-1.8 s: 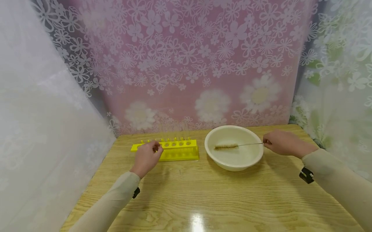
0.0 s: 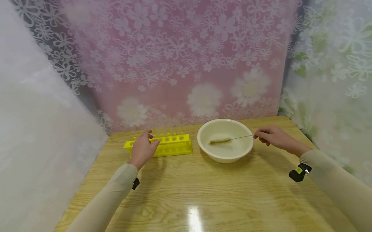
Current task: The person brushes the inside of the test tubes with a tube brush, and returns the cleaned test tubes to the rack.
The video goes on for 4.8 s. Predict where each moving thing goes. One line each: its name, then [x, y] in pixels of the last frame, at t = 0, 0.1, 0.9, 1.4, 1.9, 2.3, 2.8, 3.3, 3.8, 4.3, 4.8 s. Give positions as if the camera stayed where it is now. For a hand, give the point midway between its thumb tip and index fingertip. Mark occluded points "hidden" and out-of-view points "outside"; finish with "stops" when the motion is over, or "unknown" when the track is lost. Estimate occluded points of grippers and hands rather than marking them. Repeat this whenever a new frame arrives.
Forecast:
wire test tube brush: [235, 139] [236, 139] [235, 139] [237, 138] [236, 133] [236, 131] [237, 130] [237, 129] [237, 128] [238, 128] [240, 126]
clear glass test tube: [158, 133] [158, 133] [158, 133] [158, 133] [158, 133] [158, 133] [156, 133] [154, 128] [150, 120] [157, 123] [176, 135]
left hand: [160, 135] [160, 135] [162, 133] [163, 132] [163, 132] [164, 131] [163, 131] [161, 127] [157, 118] [166, 120] [187, 137]
right hand: [258, 135] [259, 135] [258, 135] [261, 131] [262, 128] [262, 126] [262, 125] [263, 124] [263, 123] [264, 123] [267, 122]

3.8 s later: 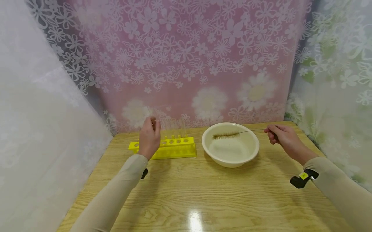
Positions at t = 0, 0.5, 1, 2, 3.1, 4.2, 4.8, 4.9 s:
wire test tube brush: [243, 132] [244, 132] [246, 130] [247, 128] [247, 132] [248, 138] [246, 141] [245, 141]
clear glass test tube: [156, 122] [163, 125] [181, 137] [190, 142] [193, 144] [194, 146] [195, 148] [196, 148]
left hand: [163, 120] [172, 122] [192, 139] [201, 144] [205, 146] [206, 147] stops
right hand: [269, 128] [270, 128] [273, 127] [276, 123] [277, 129] [279, 137] [277, 139] [276, 138]

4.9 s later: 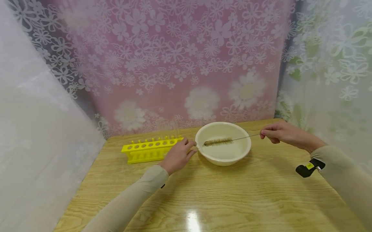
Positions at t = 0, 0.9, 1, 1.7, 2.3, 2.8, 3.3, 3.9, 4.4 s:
wire test tube brush: [237, 139] [213, 145] [208, 148] [203, 149] [203, 148] [203, 149] [203, 148] [201, 149] [201, 150]
clear glass test tube: [189, 148] [194, 149] [198, 150] [198, 150] [197, 149] stops
left hand: [201, 149] [207, 151] [209, 151] [212, 150] [210, 150] [210, 152] [211, 150] [209, 150] [208, 151]
right hand: [265, 135] [240, 141] [236, 143] [228, 145] [232, 143] [234, 149] [234, 145] [233, 148] [233, 149]

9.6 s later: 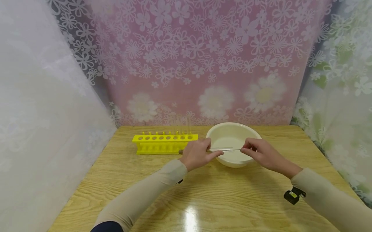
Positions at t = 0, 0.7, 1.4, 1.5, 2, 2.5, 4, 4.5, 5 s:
wire test tube brush: [212, 150] [212, 151] [211, 151] [211, 152] [212, 152] [216, 152] [248, 147] [239, 147] [213, 151]
right hand: [246, 153] [245, 151] [242, 153] [242, 155] [245, 156] [248, 155] [279, 146] [268, 146] [243, 152]

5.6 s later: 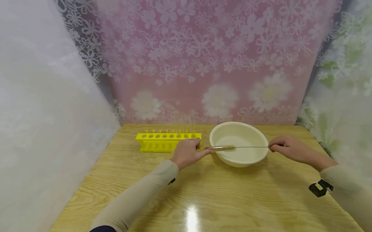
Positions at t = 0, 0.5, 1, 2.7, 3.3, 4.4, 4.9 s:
wire test tube brush: [239, 147] [253, 146] [234, 148] [230, 149] [247, 146] [227, 143] [256, 142]
clear glass test tube: [198, 150] [201, 149] [209, 149] [206, 150] [199, 151] [201, 145] [199, 146]
left hand: [211, 152] [212, 152] [221, 153] [220, 154] [210, 153] [212, 150] [208, 149]
right hand: [268, 147] [285, 145] [265, 147] [262, 150] [279, 144] [256, 145] [290, 140]

